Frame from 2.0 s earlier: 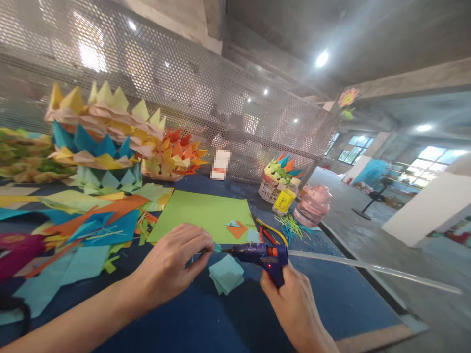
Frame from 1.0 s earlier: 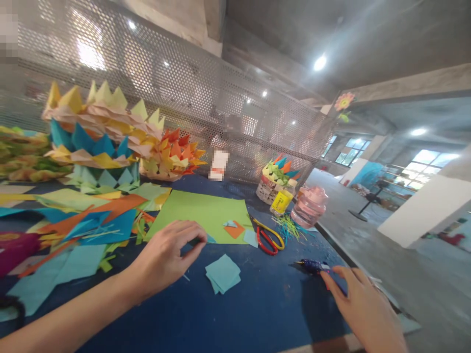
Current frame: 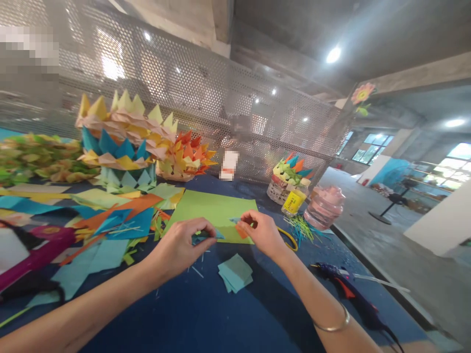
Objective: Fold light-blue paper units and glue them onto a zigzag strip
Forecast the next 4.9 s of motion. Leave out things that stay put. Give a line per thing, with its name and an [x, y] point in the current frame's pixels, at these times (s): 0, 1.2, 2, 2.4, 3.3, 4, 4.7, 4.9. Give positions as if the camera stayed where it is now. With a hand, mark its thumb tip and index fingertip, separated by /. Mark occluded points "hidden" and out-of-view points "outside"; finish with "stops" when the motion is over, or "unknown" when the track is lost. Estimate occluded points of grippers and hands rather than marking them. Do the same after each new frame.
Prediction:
light-blue zigzag paper strip: [206, 234] [205, 237] [206, 243] [205, 244] [217, 241] [218, 226] [221, 222] [220, 221]
small folded light-blue paper unit: [236, 221] [223, 238] [222, 243] [224, 247] [227, 241] hidden hidden hidden
left hand: [214, 237]/[214, 239] [209, 239]/[211, 244] [211, 243]/[212, 248] [217, 242]/[215, 246] [215, 230]/[214, 242] [205, 224]/[203, 221] [205, 222]/[203, 219] [204, 221]/[201, 217]
right hand: [239, 223]/[239, 224] [228, 240]/[224, 243] [221, 249]/[220, 249] [217, 249]/[218, 250] [222, 247]/[222, 247] [239, 228]/[234, 226] [234, 229]/[234, 229] [236, 227]/[235, 225]

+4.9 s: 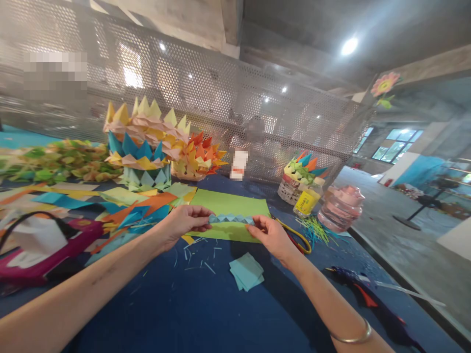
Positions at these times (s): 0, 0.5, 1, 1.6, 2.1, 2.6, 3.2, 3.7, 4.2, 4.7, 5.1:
light-blue zigzag paper strip: [231, 220] [231, 221] [225, 225] [215, 235] [227, 228] [233, 223] [231, 216] [235, 227] [235, 226] [222, 225] [229, 216]
left hand: [216, 219]/[213, 216] [217, 214]/[216, 216] [213, 200]/[220, 217] [216, 205]/[233, 223] [224, 222]/[227, 217] [215, 220]/[216, 213] [213, 221]/[215, 216] [211, 223]/[213, 220] [211, 224]/[214, 221] [220, 221]/[227, 209] [210, 210]/[213, 210]
right hand: [247, 226]/[246, 224] [248, 226]/[245, 226] [245, 230]/[242, 232] [238, 238]/[235, 240] [241, 234]/[237, 236] [255, 225]/[249, 225] [254, 221]/[250, 214] [256, 221]/[253, 224] [251, 233]/[248, 231] [238, 235]/[238, 237] [249, 223]/[242, 214]

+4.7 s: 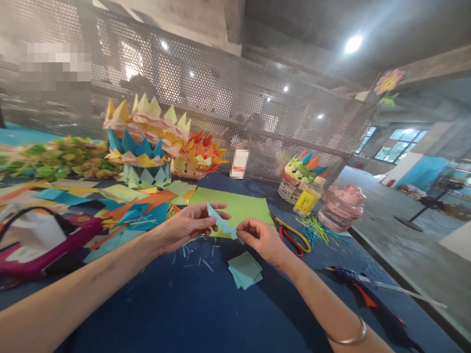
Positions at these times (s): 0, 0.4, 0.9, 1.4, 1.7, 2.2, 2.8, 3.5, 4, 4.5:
light-blue zigzag paper strip: [222, 223] [228, 214] [228, 217] [231, 222] [231, 238] [228, 250] [228, 253] [224, 228] [223, 225] [224, 230]
left hand: [219, 219]/[226, 207] [210, 208]/[212, 208] [213, 215]/[221, 209] [215, 213]/[219, 214] [223, 220]/[224, 222] [227, 225]/[225, 235] [232, 231]/[231, 236] [217, 220]/[220, 219] unknown
right hand: [237, 233]/[237, 235] [248, 222]/[242, 212] [250, 217]/[247, 217] [250, 216]/[247, 218] [247, 219]/[243, 226] [236, 228]/[236, 239] [230, 232]/[232, 238] [235, 231]/[234, 226] [237, 225]/[236, 222] [235, 231]/[231, 223]

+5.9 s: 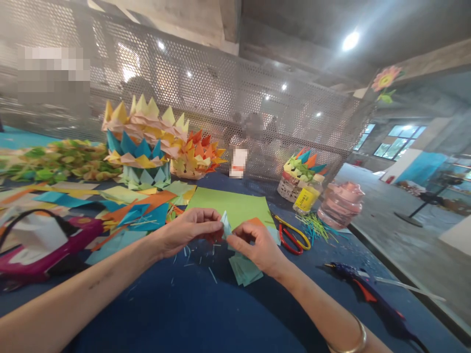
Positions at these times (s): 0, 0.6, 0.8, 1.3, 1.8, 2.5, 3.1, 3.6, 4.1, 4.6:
light-blue zigzag paper strip: [226, 226] [238, 217] [233, 222] [229, 220] [227, 216] [226, 230] [233, 264] stops
left hand: [226, 225]/[223, 231] [230, 231]/[227, 241] [227, 233]/[222, 242] [216, 223]/[213, 221] [209, 214]/[214, 207] [211, 212]/[205, 217] [217, 214]/[217, 214] [217, 213]/[221, 214] [213, 213]/[216, 219] [209, 206]/[210, 206]
right hand: [228, 238]/[234, 245] [245, 216]/[247, 223] [250, 213]/[248, 212] [247, 220]/[247, 222] [249, 217]/[247, 218] [242, 225]/[242, 227] [233, 228]/[222, 209] [225, 242]/[218, 215] [216, 251]/[210, 218] [227, 237]/[220, 212]

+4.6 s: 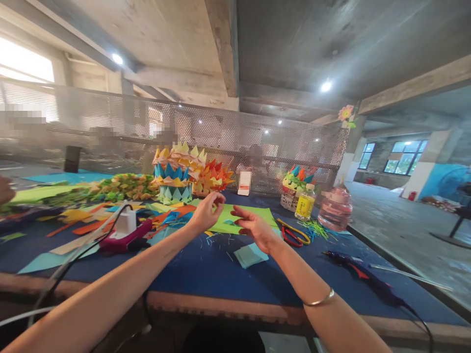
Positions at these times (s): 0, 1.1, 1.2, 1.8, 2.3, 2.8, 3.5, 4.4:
light-blue paper square: hidden hidden hidden [246, 252] [249, 246] [241, 230] [229, 212] [230, 214]
left hand: [223, 204]/[224, 205] [227, 217]/[230, 220] [228, 219]/[231, 222] [233, 230]/[236, 234] [234, 231]/[235, 235] [240, 223]/[237, 230] [230, 213]/[229, 213] [232, 217]/[229, 214]
right hand: [238, 222]/[232, 207] [257, 257]/[248, 245] [254, 257]/[247, 247] [250, 255]/[242, 246] [249, 246]/[244, 243] [244, 222]/[239, 224] [223, 248]/[230, 241] [243, 231]/[244, 231]

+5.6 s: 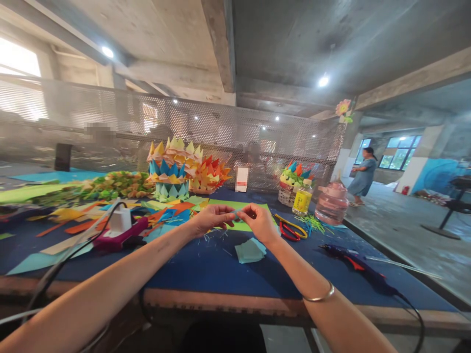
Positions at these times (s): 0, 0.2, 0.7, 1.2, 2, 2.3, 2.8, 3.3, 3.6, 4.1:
left hand: [236, 216]/[237, 215] [237, 219]/[235, 221] [237, 217]/[234, 221] [236, 219]/[232, 225] [237, 221]/[232, 226] [238, 221]/[228, 227] [236, 218]/[224, 221] [234, 209]/[231, 214] [235, 213]/[232, 219] [235, 219]/[234, 215]
right hand: [238, 212]/[240, 216] [236, 214]/[239, 214] [235, 215]/[237, 220] [236, 214]/[238, 220] [233, 218]/[241, 227] [231, 219]/[244, 225] [240, 216]/[239, 223] [244, 215]/[239, 220] [244, 215]/[238, 219] [240, 220]/[233, 204]

